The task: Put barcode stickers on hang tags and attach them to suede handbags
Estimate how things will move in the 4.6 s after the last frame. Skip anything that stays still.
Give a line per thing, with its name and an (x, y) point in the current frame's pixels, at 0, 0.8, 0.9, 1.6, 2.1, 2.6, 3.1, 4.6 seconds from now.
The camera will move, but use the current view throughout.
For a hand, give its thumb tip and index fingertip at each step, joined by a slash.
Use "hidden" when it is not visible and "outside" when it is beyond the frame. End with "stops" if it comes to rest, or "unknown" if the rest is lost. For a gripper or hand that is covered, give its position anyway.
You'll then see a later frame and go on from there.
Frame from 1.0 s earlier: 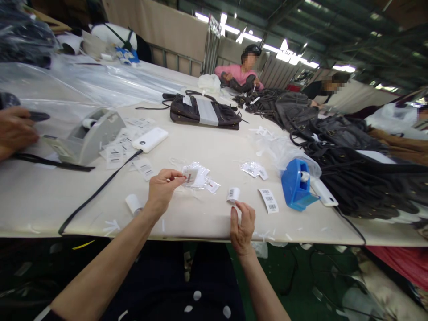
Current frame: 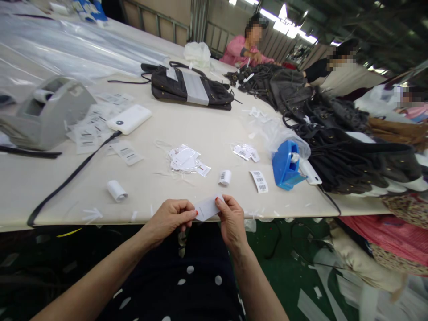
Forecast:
curled sticker backing strip: (225, 177) (225, 177) (225, 177) (225, 177) (225, 177) (223, 177) (206, 194) (206, 226)
left hand: (198, 213)/(194, 219) (203, 210)/(201, 212) (202, 208)/(198, 215) (189, 198)/(182, 205) (193, 206)/(199, 208) (187, 204)/(198, 206) (205, 206)/(207, 202) (208, 218)/(204, 226)
right hand: (218, 200)/(219, 198) (207, 205)/(207, 208) (213, 204)/(210, 207) (222, 200)/(220, 208) (223, 199)/(222, 201) (221, 183)/(229, 167) (204, 206)/(222, 187) (215, 211)/(209, 219)

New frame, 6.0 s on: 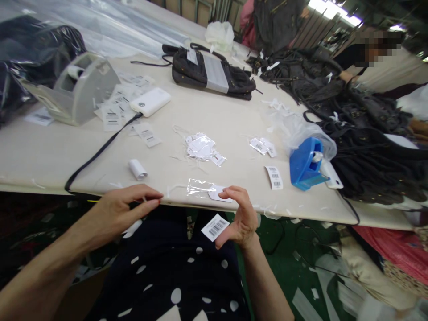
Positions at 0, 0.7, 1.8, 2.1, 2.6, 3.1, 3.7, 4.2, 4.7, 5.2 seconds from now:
barcode sticker: (215, 227) (217, 238) (216, 209) (228, 196) (222, 194) (222, 194) (222, 194) (220, 193) (224, 196) (214, 192)
left hand: (163, 208)/(165, 202) (219, 215)/(216, 225) (213, 209)/(205, 217) (207, 196)/(206, 197) (211, 200)/(214, 201) (210, 201)/(214, 201) (213, 202)/(219, 196) (215, 202)/(219, 198) (210, 200)/(216, 194) (203, 196)/(205, 180)
right hand: (211, 249)/(227, 196) (211, 259)/(227, 201) (225, 211)/(224, 209) (236, 199)/(233, 201) (230, 192)/(228, 198) (229, 192)/(227, 197) (227, 192)/(226, 196) (226, 204)/(225, 192) (233, 201)/(232, 189) (220, 201)/(225, 190)

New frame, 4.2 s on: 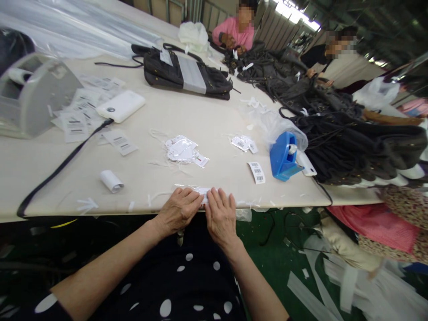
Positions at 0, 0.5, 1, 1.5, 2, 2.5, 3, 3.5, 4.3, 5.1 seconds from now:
white hang tag with clear sleeve: (203, 193) (207, 196) (196, 193) (194, 194) (202, 196) (206, 199) (218, 191) (249, 142) stops
barcode sticker: (205, 194) (208, 197) (198, 194) (197, 194) (204, 196) (207, 200) (220, 191) (250, 143) hidden hidden
left hand: (200, 204)/(204, 199) (194, 203)/(200, 196) (187, 199)/(188, 183) (189, 198)/(189, 196) (193, 198)/(187, 199) (198, 201)/(194, 201) (191, 189)/(187, 196) (183, 183)/(182, 178) (182, 148)/(176, 146) (184, 144)/(187, 152)
right hand: (211, 204)/(209, 193) (217, 200)/(216, 189) (205, 202)/(209, 190) (205, 199)/(210, 186) (214, 194)/(214, 188) (214, 198)/(217, 192) (229, 189)/(232, 186) (260, 141)/(259, 141) (230, 178)/(230, 172) (229, 177)/(227, 172)

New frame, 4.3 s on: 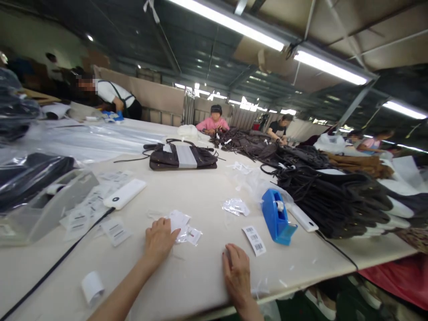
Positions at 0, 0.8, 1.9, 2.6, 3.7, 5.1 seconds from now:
white hang tag with clear sleeve: (177, 221) (175, 232) (206, 271) (196, 273) (202, 273) (204, 272)
left hand: (176, 226)/(171, 224) (176, 229)/(179, 234) (198, 272)/(199, 291) (188, 269)/(183, 265) (193, 267)/(189, 268) (171, 266)/(169, 263)
right hand: (227, 254)/(226, 246) (223, 254)/(221, 247) (209, 268)/(207, 268) (215, 268)/(211, 272) (213, 265)/(213, 274) (215, 265)/(215, 277)

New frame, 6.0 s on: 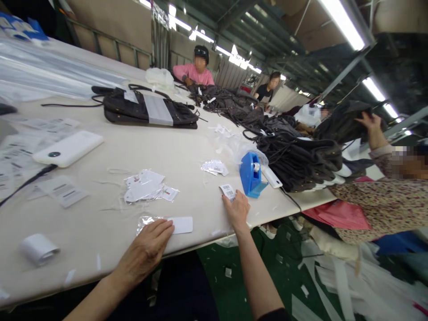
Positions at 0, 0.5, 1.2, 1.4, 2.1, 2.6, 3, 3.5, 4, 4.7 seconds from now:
barcode sticker strip: (228, 191) (230, 189) (228, 190) (229, 191) (223, 195) (184, 247) (176, 260) (174, 260) (176, 258) (197, 200)
left hand: (165, 237)/(175, 229) (166, 238)/(175, 228) (162, 232)/(178, 227) (164, 231)/(179, 224) (177, 232)/(183, 223) (185, 252)/(189, 246) (179, 253)/(180, 256) (178, 251)/(181, 250) (181, 251)/(182, 252) (202, 212)/(200, 208)
right hand: (227, 196)/(237, 190) (226, 193)/(236, 187) (226, 195)/(234, 191) (226, 194)/(235, 191) (218, 202)/(232, 191) (187, 251)/(189, 224) (177, 255)/(176, 244) (182, 246)/(177, 244) (190, 237)/(183, 244) (211, 257)/(226, 235)

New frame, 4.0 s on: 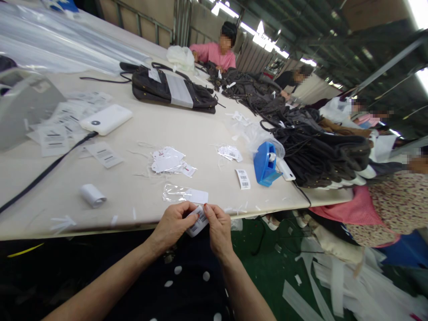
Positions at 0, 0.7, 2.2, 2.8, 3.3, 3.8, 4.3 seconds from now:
barcode sticker strip: (196, 220) (214, 178) stops
barcode sticker: hidden (232, 211) (198, 211) (199, 183) (203, 194) (199, 195) (197, 196)
left hand: (201, 215)/(201, 216) (220, 187)/(218, 184) (200, 203)/(196, 212) (185, 191)/(196, 192) (192, 205)/(201, 201) (187, 204)/(194, 205) (188, 204)/(193, 206)
right hand: (209, 206)/(202, 211) (230, 221)/(243, 207) (213, 205)/(207, 209) (207, 207)/(205, 203) (206, 200)/(206, 204) (205, 194)/(208, 200) (202, 195)/(204, 201)

